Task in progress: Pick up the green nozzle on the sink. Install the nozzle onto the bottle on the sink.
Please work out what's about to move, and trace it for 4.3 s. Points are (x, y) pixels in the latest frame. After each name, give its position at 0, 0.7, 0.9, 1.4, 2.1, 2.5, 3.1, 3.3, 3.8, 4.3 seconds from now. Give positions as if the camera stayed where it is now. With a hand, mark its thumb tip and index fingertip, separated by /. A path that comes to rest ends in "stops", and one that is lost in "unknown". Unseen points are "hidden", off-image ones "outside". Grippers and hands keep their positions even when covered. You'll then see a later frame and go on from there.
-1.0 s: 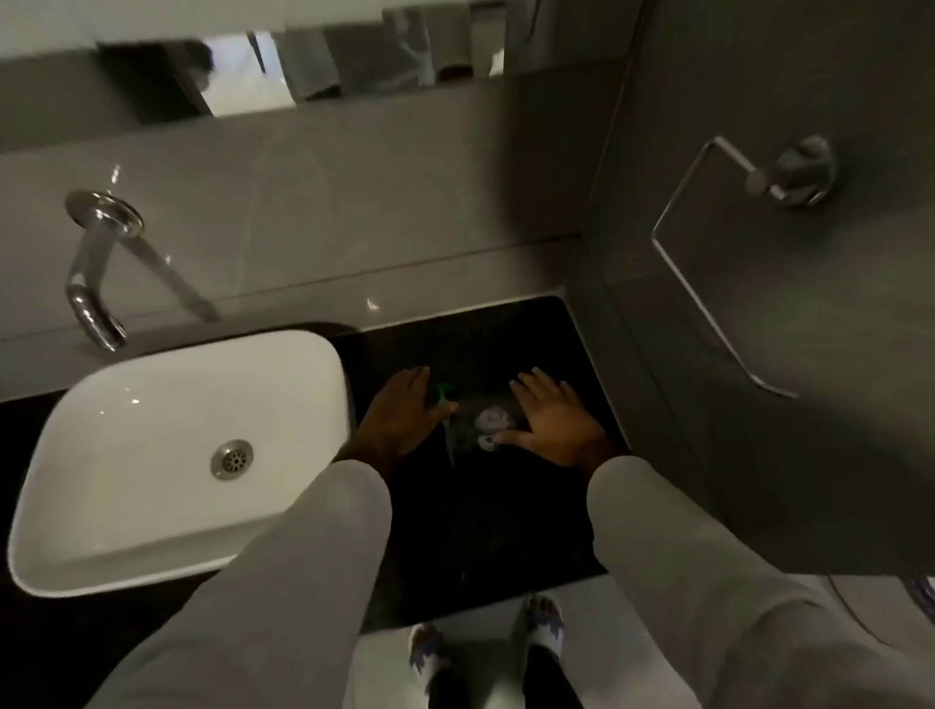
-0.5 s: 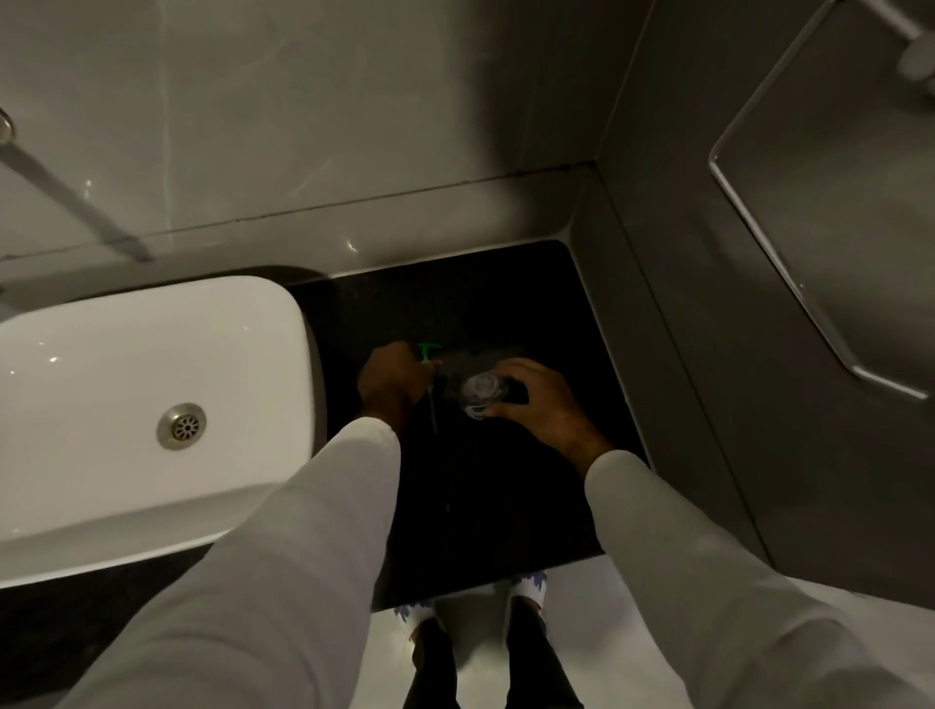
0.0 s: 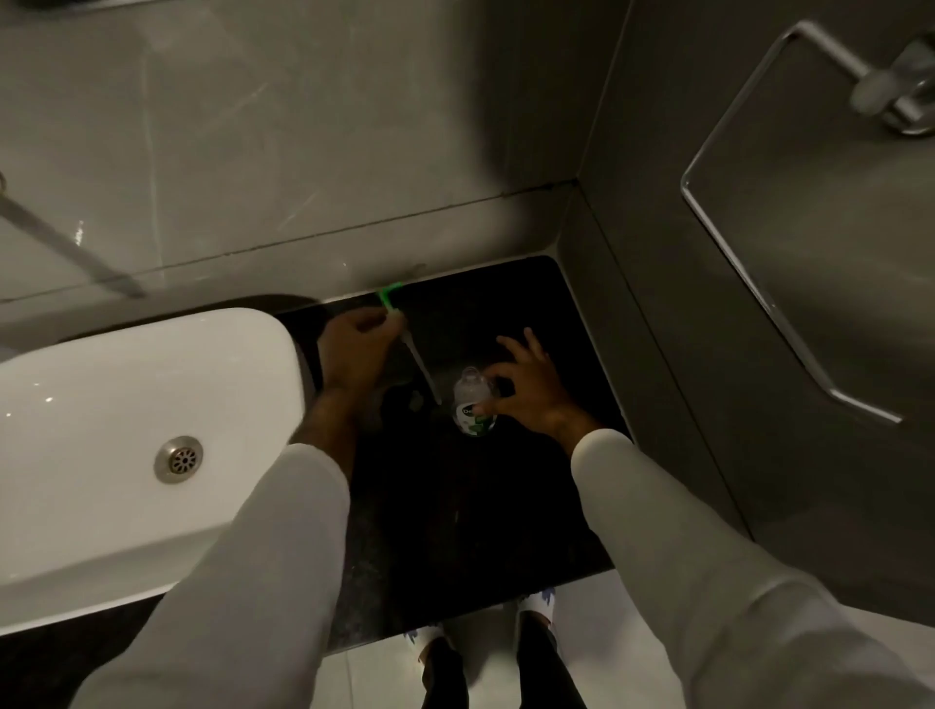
green pump nozzle with dip tube: (393, 307) (447, 298) (460, 333) (466, 362) (470, 356) (465, 359) (458, 357) stops
left hand: (398, 319)/(397, 320) (452, 322)/(447, 301) (459, 356)/(457, 333) (477, 383)/(468, 359) (467, 380)/(450, 335) (474, 379)/(457, 339) (475, 377)/(459, 356) (481, 381)/(479, 366) (483, 374)/(470, 368) (476, 374)/(457, 372)
right hand: (477, 410)/(482, 384) (474, 409)/(479, 386) (474, 406)/(481, 387) (474, 403)/(481, 384) (472, 398)/(479, 379) (472, 397)/(478, 379) (469, 397)/(476, 380) (473, 399)/(477, 378) (471, 394)/(474, 377) (467, 391)/(472, 377)

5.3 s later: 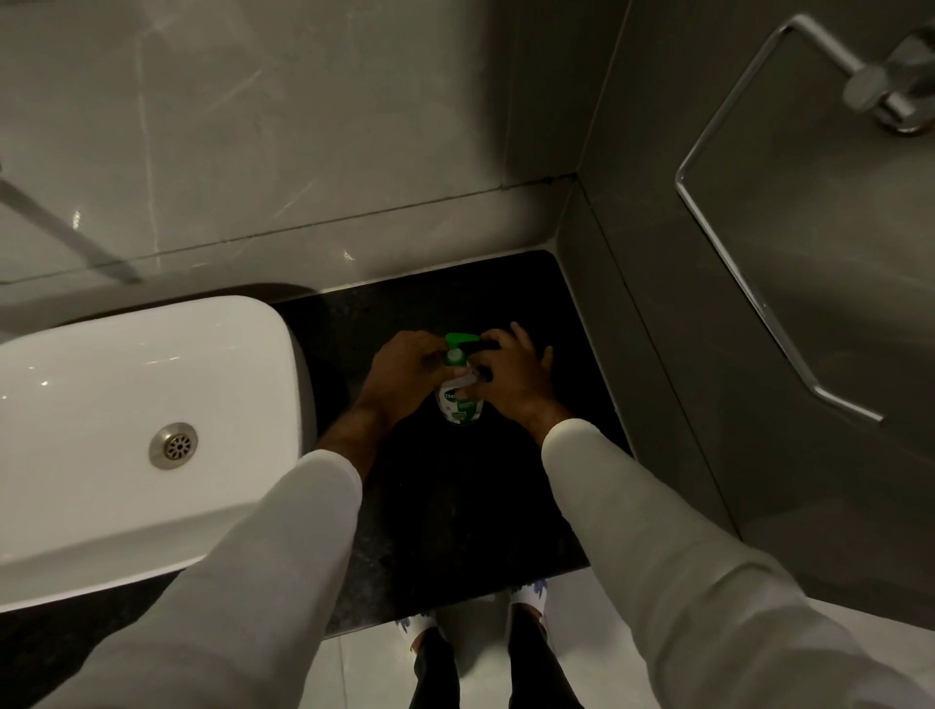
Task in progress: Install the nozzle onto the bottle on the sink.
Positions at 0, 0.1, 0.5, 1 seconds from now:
left hand: (463, 372)/(452, 362) (459, 371)/(450, 341) (450, 338)/(466, 332) (439, 345)/(460, 345)

